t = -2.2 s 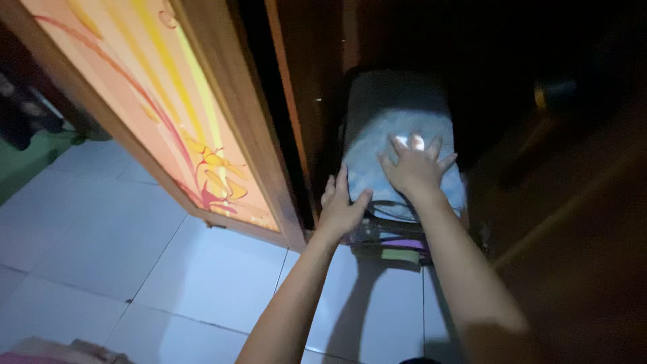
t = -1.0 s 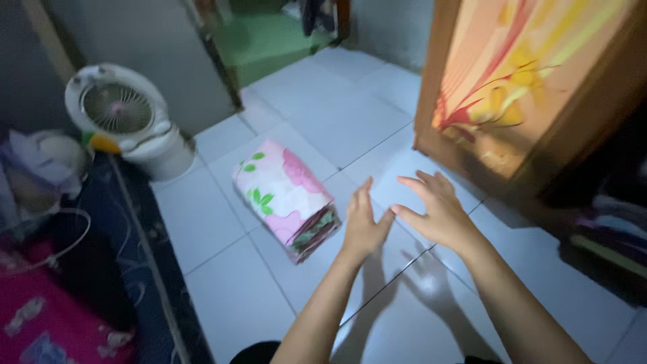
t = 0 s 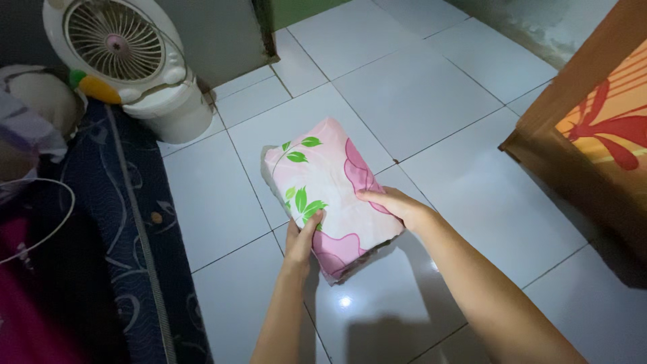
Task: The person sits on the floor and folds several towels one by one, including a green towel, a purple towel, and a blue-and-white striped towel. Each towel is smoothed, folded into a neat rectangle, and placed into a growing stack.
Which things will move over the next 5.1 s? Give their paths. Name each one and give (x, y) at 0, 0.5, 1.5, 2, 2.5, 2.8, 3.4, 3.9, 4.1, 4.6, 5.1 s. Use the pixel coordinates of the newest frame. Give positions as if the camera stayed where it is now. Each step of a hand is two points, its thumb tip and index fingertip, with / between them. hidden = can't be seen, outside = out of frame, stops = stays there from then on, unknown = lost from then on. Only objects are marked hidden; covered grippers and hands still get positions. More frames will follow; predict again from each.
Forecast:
pink floral sheet with green leaves: (332, 194) (382, 209) outside outside outside outside stops
green, white and maroon checked sheet: (322, 178) (322, 178) (322, 178) (322, 178) (322, 178) (322, 178) (322, 178) (315, 187) (318, 203) (363, 239) (423, 267)
left hand: (320, 214)/(313, 207) (360, 236)/(366, 215) outside outside outside outside (516, 242)/(495, 190) (346, 212)/(307, 191) (321, 213)/(276, 202) (357, 251)/(335, 230) (398, 274)/(400, 256)
right hand: (358, 196)/(357, 198) (440, 221)/(420, 222) unknown

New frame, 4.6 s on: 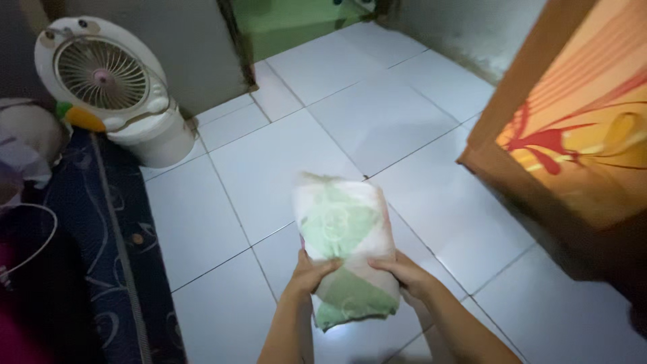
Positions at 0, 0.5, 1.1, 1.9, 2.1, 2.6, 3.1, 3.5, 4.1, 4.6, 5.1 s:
green, white and maroon checked sheet: (346, 248) (396, 264) outside outside outside outside outside stops
pale pink and white patterned sheet: (342, 268) (342, 268) (342, 268) (342, 268) (342, 268) (342, 268) (342, 268) (363, 280) (370, 288) (580, 290) hidden
left hand: (342, 260)/(320, 241) (378, 277)/(381, 262) outside outside outside outside (602, 252)/(560, 176) (370, 260)/(343, 235) (362, 280)/(355, 267) (501, 300)/(494, 252) unknown
right hand: (370, 261)/(368, 244) (440, 285)/(428, 259) outside outside outside outside (611, 227)/(636, 188) (371, 256)/(381, 235) (385, 274)/(382, 270) (581, 318)/(559, 264) unknown

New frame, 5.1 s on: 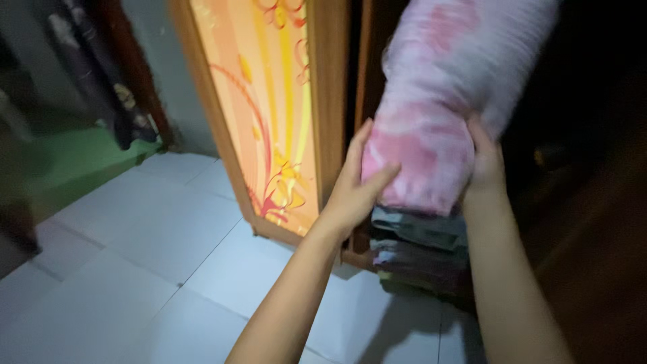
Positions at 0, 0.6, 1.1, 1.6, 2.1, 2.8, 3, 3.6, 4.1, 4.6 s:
green, white and maroon checked sheet: (413, 178) (413, 178) (413, 178) (413, 178) (413, 178) (428, 190) (429, 202) (378, 226) (338, 246) (245, 328)
pale pink and white patterned sheet: (450, 101) (427, 129) (421, 149) (421, 149) (421, 149) (437, 128) (441, 129) (402, 182) (251, 310) (220, 231)
left hand: (396, 166)/(371, 120) (388, 178)/(375, 148) (336, 257)/(327, 229) (312, 337)/(301, 310) (328, 294)/(308, 265) (405, 131)/(384, 139) (407, 140)/(385, 154) (333, 172)/(370, 174) (217, 248)/(224, 242) (203, 200)/(196, 194)
right hand: (472, 119)/(457, 109) (460, 115)/(479, 113) (434, 176)/(453, 157) (335, 298)/(341, 275) (363, 227)/(367, 221) (457, 128)/(453, 139) (462, 150)/(458, 147) (461, 179)/(444, 175) (284, 272)/(276, 273) (296, 272)/(303, 263)

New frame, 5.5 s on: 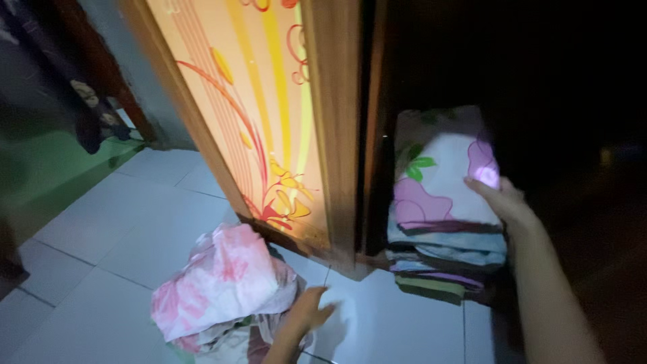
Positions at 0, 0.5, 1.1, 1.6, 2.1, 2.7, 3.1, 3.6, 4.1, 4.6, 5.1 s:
pink floral sheet with green leaves: (445, 172) (476, 182) (460, 225) outside outside (177, 321) (205, 306) outside stops
pale blue-grey checked fleece towel: (450, 245) (476, 264) (392, 199) outside outside outside outside outside outside outside outside
left hand: (334, 306)/(326, 286) (442, 208)/(403, 192) (404, 265)/(391, 221) outside (207, 351)/(184, 322) outside outside (143, 299)/(88, 280) (117, 294)/(129, 292) outside outside
right hand: (465, 183)/(482, 184) (497, 209)/(499, 204) (485, 268)/(474, 248) outside/(300, 363) (199, 329)/(201, 318) (271, 252)/(278, 239) (268, 331)/(263, 317) (169, 276)/(165, 279) (170, 234)/(191, 249) (254, 198)/(268, 194) (240, 340)/(236, 297)

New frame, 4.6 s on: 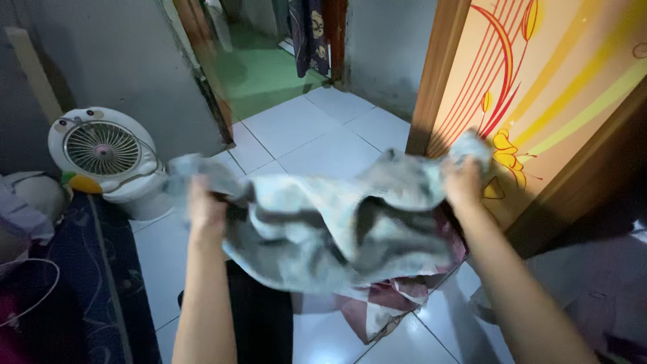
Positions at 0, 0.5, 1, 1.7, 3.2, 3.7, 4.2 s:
pale blue-grey checked fleece towel: (329, 222) (360, 254) (410, 300) stops
black towel: (253, 318) (227, 310) (230, 299) (366, 237) (387, 158) stops
grey towel with pink stripes: (576, 293) (576, 293) (576, 293) (576, 293) (574, 268) (362, 206) (375, 219)
left hand: (196, 177)/(210, 170) (261, 303)/(246, 297) (226, 246)/(224, 247) (362, 247)/(333, 209) (481, 294)/(479, 265) (234, 169)/(240, 153) (315, 226)/(293, 212)
right hand: (446, 158)/(457, 160) (372, 268)/(382, 234) (350, 257)/(354, 246) (384, 194)/(373, 177) (513, 258)/(512, 264) (486, 183)/(492, 184) (470, 215)/(470, 203)

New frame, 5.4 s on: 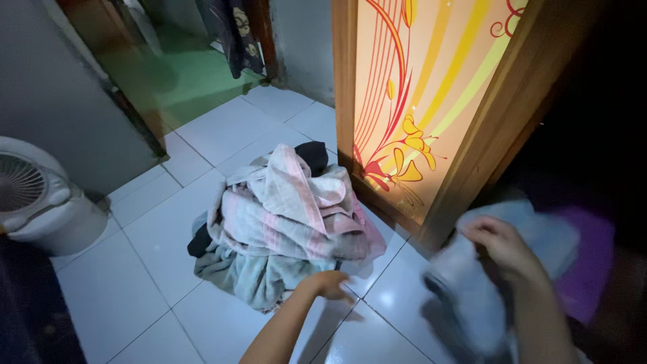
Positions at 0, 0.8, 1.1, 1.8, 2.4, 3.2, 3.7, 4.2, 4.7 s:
blue-and-white striped towel: (490, 273) outside (286, 356) (284, 251) (297, 169) (267, 221) stops
purple towel: (586, 258) (586, 258) (586, 258) (586, 258) (586, 258) (566, 241) (568, 261) (334, 175) (175, 147)
olive green towel: (524, 316) (524, 316) (524, 316) (524, 316) (524, 316) (534, 309) (516, 314) (336, 268) (280, 296)
left hand: (352, 305)/(352, 282) (333, 271)/(326, 251) outside/(307, 361) (173, 201)/(184, 205) (264, 161)/(255, 149) (500, 279)/(495, 260) (470, 292)/(467, 261) (320, 181)/(329, 176) (190, 125)/(200, 113)
right hand: (466, 228)/(467, 237) (351, 261)/(345, 254) outside (366, 222)/(365, 216) (376, 153)/(384, 141) (570, 267)/(626, 281) (575, 262)/(591, 257) (378, 192)/(383, 204) (300, 140)/(301, 131)

